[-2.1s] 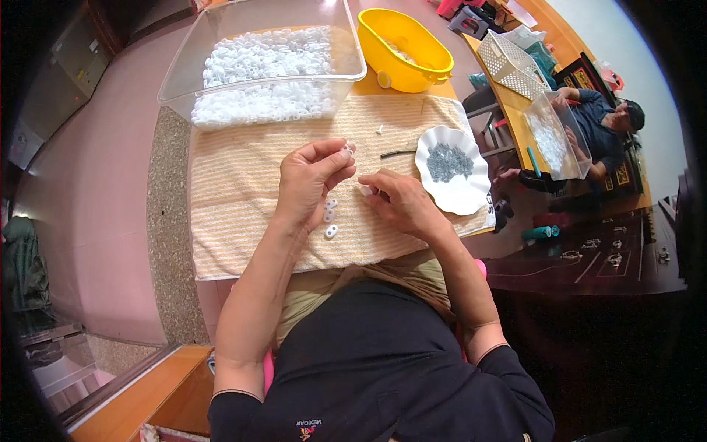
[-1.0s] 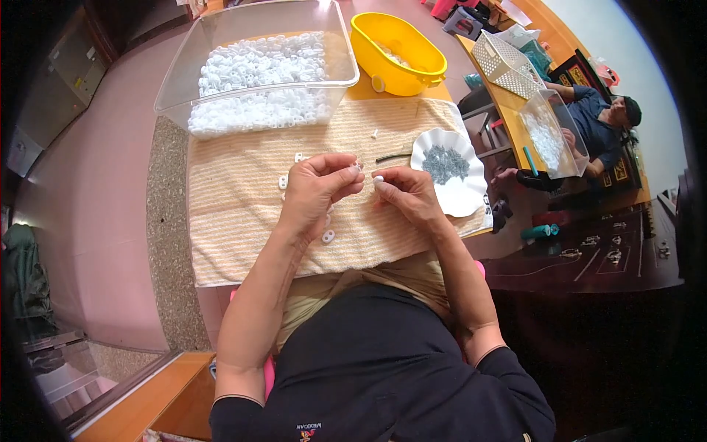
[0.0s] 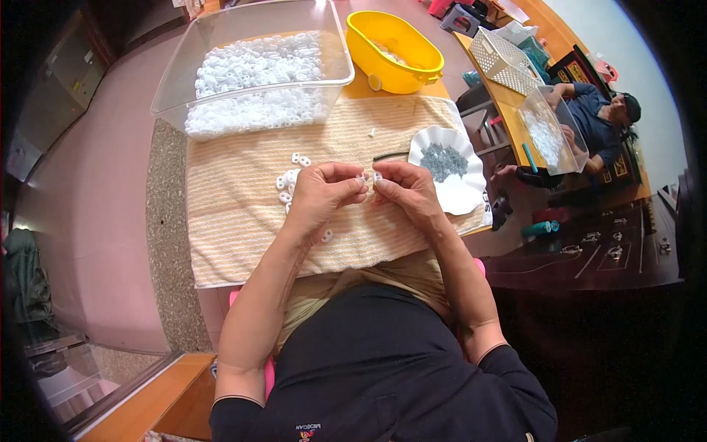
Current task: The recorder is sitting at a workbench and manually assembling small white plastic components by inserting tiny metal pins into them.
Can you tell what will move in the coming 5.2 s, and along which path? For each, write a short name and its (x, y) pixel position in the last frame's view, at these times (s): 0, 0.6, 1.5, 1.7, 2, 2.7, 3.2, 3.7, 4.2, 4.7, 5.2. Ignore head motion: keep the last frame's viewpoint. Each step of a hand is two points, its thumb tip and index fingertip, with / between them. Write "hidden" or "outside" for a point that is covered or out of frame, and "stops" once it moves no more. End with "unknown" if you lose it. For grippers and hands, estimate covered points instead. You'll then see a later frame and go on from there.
white plastic two-hole shell: (366, 176) (366, 178) (367, 182) (367, 183) (369, 184) (371, 185) (375, 183) (381, 185) (383, 185) (416, 114) hidden
white plastic two-hole shell: (377, 176) (376, 177) (374, 181) (374, 182) (375, 184) (376, 185) (380, 183) (384, 185) (384, 185) (417, 114) hidden
right hand: (380, 182)/(373, 169) (378, 185)/(372, 168) (378, 187)/(371, 172) (377, 189)/(370, 174) (378, 190)/(370, 176) (380, 191)/(371, 177) (383, 188)/(374, 175) (387, 190)/(377, 177) (385, 195)/(378, 180) (414, 116)/(412, 113) (397, 90)/(394, 82)

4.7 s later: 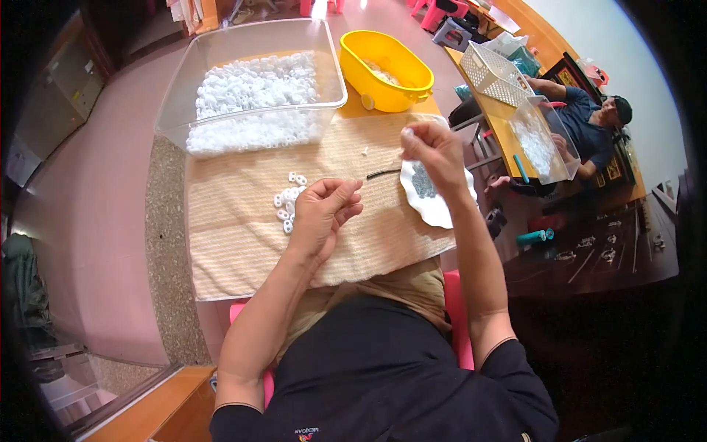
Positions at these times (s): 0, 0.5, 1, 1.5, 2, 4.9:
white plastic two-hole shell: hidden (320, 227) (320, 227) (319, 227) (343, 189) (353, 188)
left hand: (349, 183)/(350, 186) (312, 162)/(313, 166) (301, 158)/(300, 162) (304, 157)/(301, 162) (336, 174)/(335, 174) (357, 193)/(354, 189)
right hand: (405, 135)/(403, 132) (388, 110)/(386, 102) (340, 234)/(335, 227) (332, 228)/(329, 223) (346, 198)/(347, 194) (439, 197)/(439, 197)

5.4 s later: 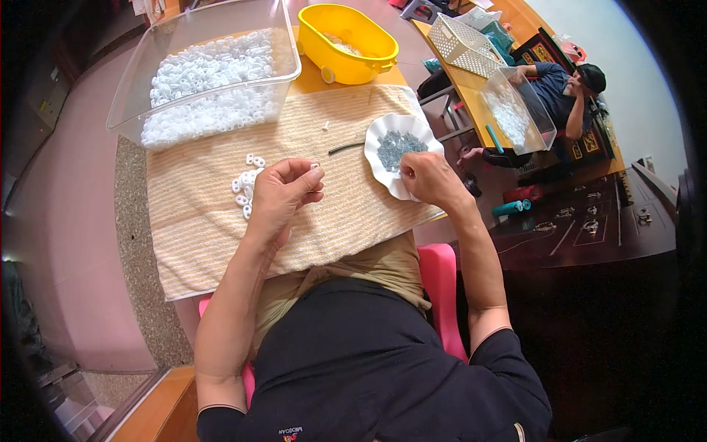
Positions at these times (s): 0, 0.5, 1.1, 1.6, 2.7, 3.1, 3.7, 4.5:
white plastic two-hole shell: (315, 166) (316, 167) (318, 169) (322, 168) (335, 181) stops
tiny metal pin: hidden hidden hidden (397, 164) (341, 180) stops
left hand: (319, 171)/(316, 168) (320, 172)/(317, 169) (323, 174)/(319, 171) (324, 174)/(321, 165) (333, 184)/(336, 176) stops
right hand: (409, 172)/(411, 171) (407, 173)/(404, 167) (400, 172)/(403, 170) (404, 167)/(401, 162) (347, 182)/(341, 180) stops

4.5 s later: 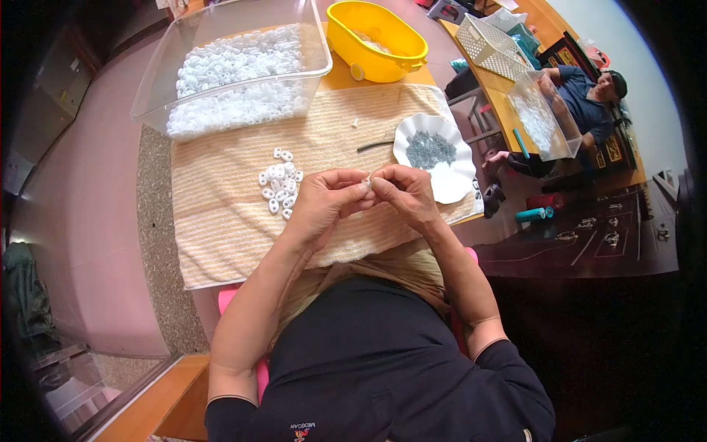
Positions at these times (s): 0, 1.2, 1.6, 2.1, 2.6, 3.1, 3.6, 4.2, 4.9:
white plastic two-hole shell: (367, 181) (369, 181) (368, 181) (300, 135) (302, 136) (303, 137) (311, 143) (319, 150) (313, 160)
white plastic two-hole shell: hidden hidden hidden (312, 231) (312, 231) (320, 221) (343, 199) (342, 206) (346, 195)
left hand: (365, 184)/(367, 177) (368, 183)/(370, 177) (366, 182)/(369, 176) (296, 139)/(297, 130) unknown
right hand: (375, 181)/(369, 182) (384, 175)/(376, 176) (384, 176)/(375, 177) (371, 180)/(367, 180) (330, 216)/(324, 206) (334, 228)/(326, 221) (355, 206)/(349, 189) (349, 208)/(352, 198) (360, 202)/(351, 186)

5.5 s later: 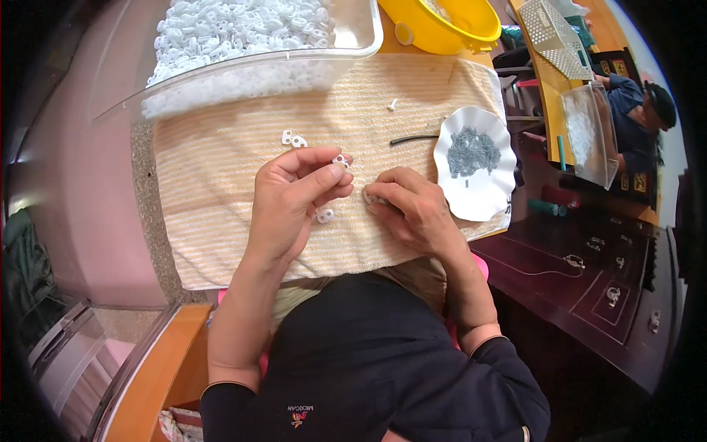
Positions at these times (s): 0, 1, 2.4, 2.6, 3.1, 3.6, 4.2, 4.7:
white plastic two-hole shell: hidden (355, 166) (363, 180) (366, 182) (367, 184) (369, 186) (374, 189) (376, 189)
white plastic two-hole shell: (369, 197) (361, 194) (386, 177) (388, 178) (386, 180) (385, 180) (383, 186) (383, 188)
right hand: (379, 208)/(375, 191) (375, 203)/(370, 192) (387, 188)/(381, 164) (389, 188)/(384, 163) (389, 191)/(384, 164) (388, 192)/(382, 167) (387, 197)/(380, 172) (387, 199)/(378, 176)

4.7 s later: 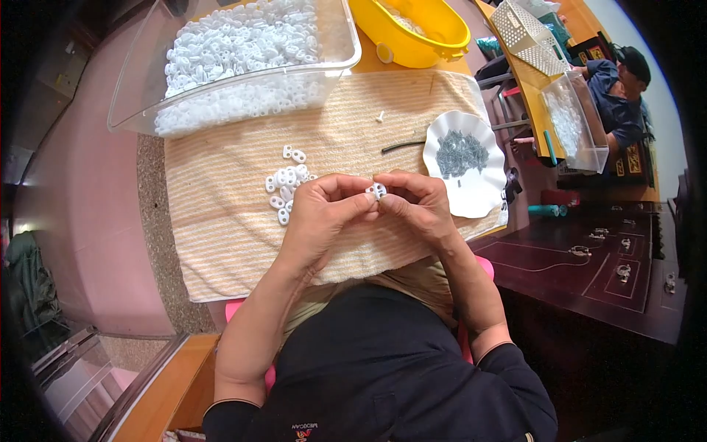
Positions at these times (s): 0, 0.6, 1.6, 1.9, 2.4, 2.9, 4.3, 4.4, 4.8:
white plastic two-hole shell: (372, 192) (382, 191) (389, 199) (401, 197) (459, 21) hidden hidden hidden hidden
white plastic two-hole shell: (379, 191) (386, 191) (392, 199) (402, 197) (459, 21) hidden hidden hidden hidden
white plastic two-hole shell: (333, 223) (333, 223) (333, 223) (333, 223) (333, 223) (333, 223) (350, 174) (354, 171) (371, 175)
left hand: (370, 195)/(371, 186) (371, 192)/(374, 186) (386, 202)/(383, 203) (390, 201)/(387, 202) (337, 160)/(340, 162) (295, 139)/(295, 140) (342, 158)/(341, 159) (350, 164)/(349, 163) (365, 181)/(365, 176)
right hand: (384, 201)/(374, 181) (391, 198)/(379, 178) (395, 214)/(386, 190) (399, 210)/(395, 192) (460, 30)/(465, 21) (353, 215)/(347, 203) (357, 187)/(355, 179) (361, 182)/(358, 173) (379, 178)/(373, 170)

